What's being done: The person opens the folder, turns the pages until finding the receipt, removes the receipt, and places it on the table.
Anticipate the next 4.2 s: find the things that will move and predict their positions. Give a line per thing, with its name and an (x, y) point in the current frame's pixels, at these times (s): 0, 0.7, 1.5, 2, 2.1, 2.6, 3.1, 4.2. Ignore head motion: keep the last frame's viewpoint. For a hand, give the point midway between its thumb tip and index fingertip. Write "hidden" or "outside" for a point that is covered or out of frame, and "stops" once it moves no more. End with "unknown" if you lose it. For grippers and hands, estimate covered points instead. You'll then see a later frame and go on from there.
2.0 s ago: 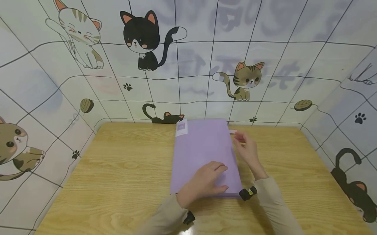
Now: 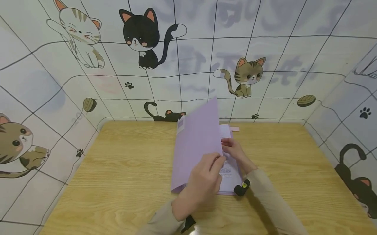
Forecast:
purple folder: (199, 151) (186, 152) (173, 153) (172, 154) (171, 155) (172, 157) stops
left hand: (222, 165) (183, 156) (139, 157) (118, 162) (115, 163) (105, 173) (112, 181) (146, 160)

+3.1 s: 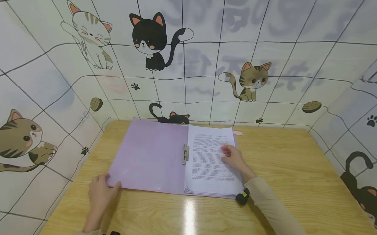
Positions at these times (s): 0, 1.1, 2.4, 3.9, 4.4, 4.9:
left hand: (115, 180) (149, 160) (164, 160) stops
right hand: (224, 153) (224, 154) (226, 154) (226, 134) (227, 129) (227, 126)

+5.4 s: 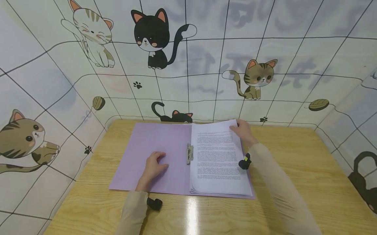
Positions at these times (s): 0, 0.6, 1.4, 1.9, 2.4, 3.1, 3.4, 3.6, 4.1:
white printed page: (218, 157) (219, 155) (218, 153) (217, 151) (214, 147) (205, 143) (201, 144) (198, 144) (194, 144)
left hand: (168, 160) (168, 161) (168, 161) (168, 161) (169, 158) (187, 161) (194, 167) (197, 169) (193, 169)
right hand: (234, 126) (235, 132) (234, 141) (229, 138) (219, 137) (207, 134) (202, 135) (198, 136) (193, 137)

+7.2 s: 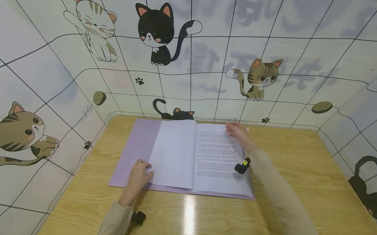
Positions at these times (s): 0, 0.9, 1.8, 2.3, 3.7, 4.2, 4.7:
right hand: (229, 125) (234, 123) (232, 125) (233, 125) (235, 128) (234, 137) (233, 138)

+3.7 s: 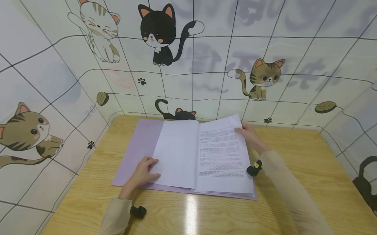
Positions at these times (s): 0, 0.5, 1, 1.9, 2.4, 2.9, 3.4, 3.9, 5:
white printed page: (222, 155) (222, 154) (222, 153) (220, 150) (216, 145) (212, 144) (206, 144) (203, 144) (194, 145)
left hand: (161, 169) (160, 169) (161, 169) (161, 169) (161, 168) (166, 165) (180, 165) (196, 171) (185, 163)
right hand: (237, 128) (236, 136) (235, 138) (228, 138) (218, 136) (212, 136) (207, 135) (203, 135) (196, 137)

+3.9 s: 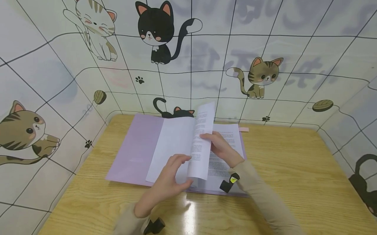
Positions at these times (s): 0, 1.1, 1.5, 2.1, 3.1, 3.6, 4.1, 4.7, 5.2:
white printed page: (201, 142) (193, 144) (188, 151) (181, 148) (175, 152) stops
left hand: (194, 170) (183, 162) (177, 161) (162, 158) (157, 167) stops
right hand: (201, 133) (195, 135) (196, 136) (207, 136) (218, 133) (221, 133) (225, 129) (234, 122) (239, 118)

